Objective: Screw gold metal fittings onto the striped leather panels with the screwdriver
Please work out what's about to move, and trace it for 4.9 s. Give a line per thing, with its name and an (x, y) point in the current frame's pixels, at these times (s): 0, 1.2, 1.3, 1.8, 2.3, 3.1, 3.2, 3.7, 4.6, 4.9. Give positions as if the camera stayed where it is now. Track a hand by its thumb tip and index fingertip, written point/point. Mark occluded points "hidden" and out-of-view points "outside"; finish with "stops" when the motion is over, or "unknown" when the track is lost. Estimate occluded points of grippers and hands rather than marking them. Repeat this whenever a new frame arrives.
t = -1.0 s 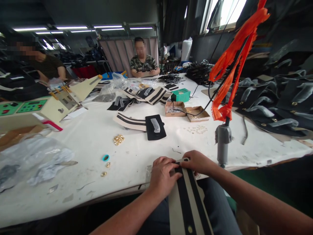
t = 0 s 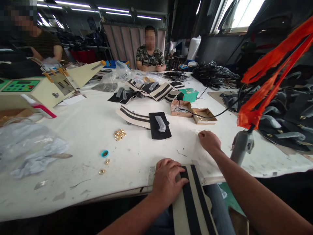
striped leather panel with black side and wrapped handle: (192, 206) (192, 206) (192, 206) (194, 209) (197, 217) stops
right hand: (201, 135)/(199, 137) (201, 138)/(200, 140) (201, 138)/(199, 140) (200, 142)/(200, 142) (203, 138)/(204, 142) (201, 141)/(201, 144) (200, 141)/(201, 144) (200, 146)/(198, 146) (199, 144)/(200, 145) (199, 143)/(201, 146)

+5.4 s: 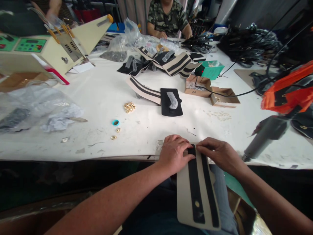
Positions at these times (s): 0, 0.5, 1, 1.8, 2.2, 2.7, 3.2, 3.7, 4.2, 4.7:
grey electric screwdriver: (266, 136) (266, 136) (266, 136) (266, 136) (271, 132) (239, 130) (236, 131) (233, 133) (230, 132) (255, 134)
right hand: (198, 146)/(197, 148) (194, 152)/(194, 155) (193, 151)/(195, 152) (260, 145)/(283, 135) (243, 133)/(243, 137) (208, 132)/(211, 138) unknown

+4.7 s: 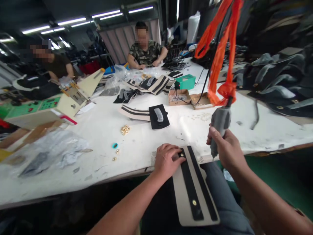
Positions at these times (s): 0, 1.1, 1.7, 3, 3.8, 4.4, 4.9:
striped leather panel with black side and wrapped handle: (192, 185) (179, 179) (185, 177) (189, 172) (179, 157) (178, 161) (177, 161)
left hand: (184, 159)/(181, 152) (170, 165)/(175, 165) (180, 164)/(185, 160) (177, 156)/(182, 157) (176, 157)/(176, 159) (177, 158)/(181, 163) (174, 155)/(178, 160)
right hand: (210, 130)/(210, 135) (176, 216)/(169, 210) (186, 159)/(186, 158) (195, 155)/(198, 164) (187, 172)/(186, 172) (186, 177)/(181, 176) (189, 187)/(185, 175)

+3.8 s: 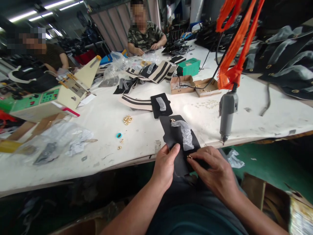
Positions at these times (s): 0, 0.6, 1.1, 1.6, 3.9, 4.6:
striped leather panel with black side and wrapped handle: (182, 144) (182, 148) (180, 148) (191, 152) (184, 168) (182, 166)
grey electric screwdriver: (227, 115) (227, 115) (227, 115) (227, 115) hidden (176, 112)
left hand: (180, 143)/(180, 146) (180, 145)/(184, 150) (177, 142)/(182, 147) (162, 151)/(173, 156) (182, 144)/(182, 140) (182, 144)/(182, 140)
right hand: (191, 158)/(190, 158) (189, 163)/(184, 162) (193, 171)/(188, 161) (210, 161)/(205, 161) unknown

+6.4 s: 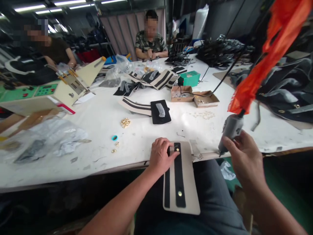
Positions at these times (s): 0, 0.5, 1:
left hand: (177, 152)/(173, 148) (176, 161)/(173, 148) (169, 158)/(169, 154)
right hand: (229, 141)/(238, 132) (179, 178)/(174, 168) (189, 166)/(189, 157)

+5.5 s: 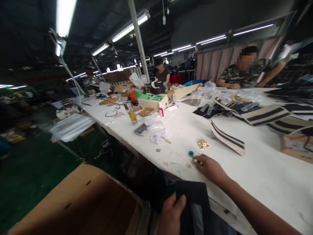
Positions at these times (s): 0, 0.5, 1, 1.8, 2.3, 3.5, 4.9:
striped leather panel with black side and wrapped handle: (195, 213) (206, 221) (219, 232) outside outside outside outside
gold metal ring fitting: (194, 161) (211, 174) (242, 197) outside outside hidden hidden

